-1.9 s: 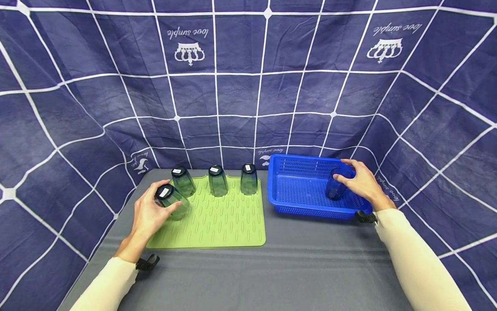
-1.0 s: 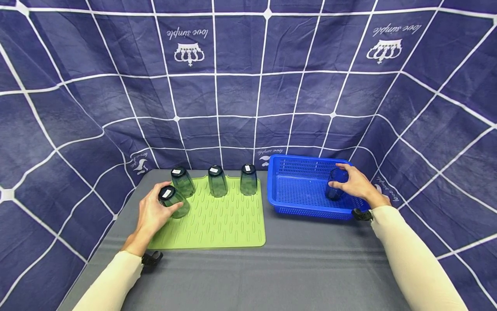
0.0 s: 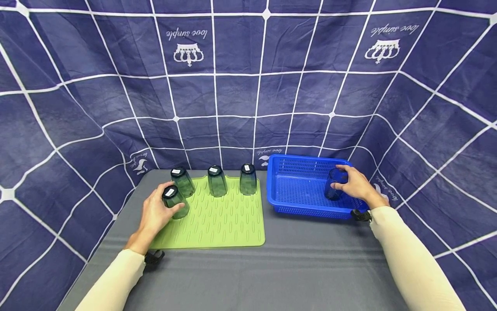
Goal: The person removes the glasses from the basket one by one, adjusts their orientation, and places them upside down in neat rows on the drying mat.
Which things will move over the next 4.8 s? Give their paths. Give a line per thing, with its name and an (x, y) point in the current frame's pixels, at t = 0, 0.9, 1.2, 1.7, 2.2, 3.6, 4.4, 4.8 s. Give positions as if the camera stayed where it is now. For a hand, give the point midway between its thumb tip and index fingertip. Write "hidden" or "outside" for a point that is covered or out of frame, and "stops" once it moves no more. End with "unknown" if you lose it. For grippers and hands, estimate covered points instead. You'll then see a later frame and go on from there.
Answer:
dark green drinking glass: (335, 184) (337, 184) (336, 185) (333, 183) (331, 181) (315, 179) (301, 177) (294, 179)
left hand: (171, 195) (172, 195) (172, 195) (172, 195) (172, 195) (171, 195) (167, 189) (181, 185)
right hand: (334, 176) (337, 176) (336, 177) (335, 173) (333, 171) (316, 173) (302, 172) (295, 175)

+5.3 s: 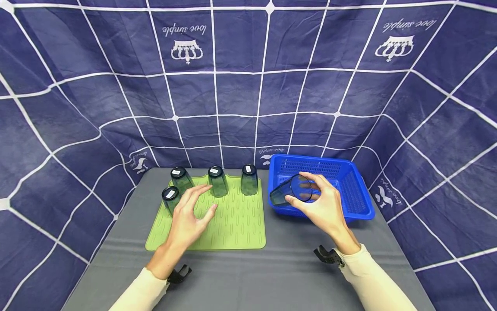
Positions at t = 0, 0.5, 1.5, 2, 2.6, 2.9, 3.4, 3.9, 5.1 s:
dark green drinking glass: (290, 191) (281, 196) (266, 199) (262, 200) (253, 204) (250, 207) (248, 209) (248, 210) (244, 211)
left hand: (209, 197) (228, 204) (241, 207) (246, 206) (245, 209) (243, 211) (245, 214) (245, 215) (239, 219)
right hand: (291, 186) (281, 192) (269, 196) (269, 195) (268, 199) (266, 201) (264, 204) (263, 205) (257, 205)

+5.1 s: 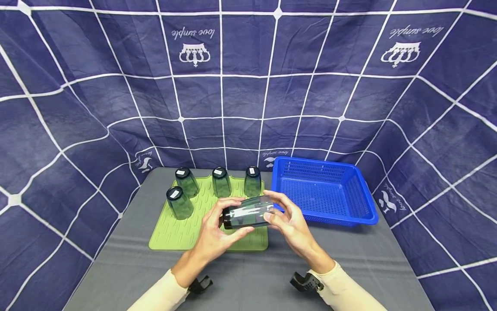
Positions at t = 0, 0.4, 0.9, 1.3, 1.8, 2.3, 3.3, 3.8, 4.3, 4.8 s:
dark green drinking glass: (248, 213) (246, 213) (241, 213) (237, 212) (231, 210) (226, 208) (217, 206) stops
left hand: (243, 220) (240, 219) (236, 218) (229, 217) (224, 214) (219, 210) (207, 205) (210, 203) (211, 202) (214, 200)
right hand: (261, 206) (261, 206) (262, 207) (266, 206) (270, 205) (277, 203) (293, 202) (297, 205) (300, 206) (302, 207)

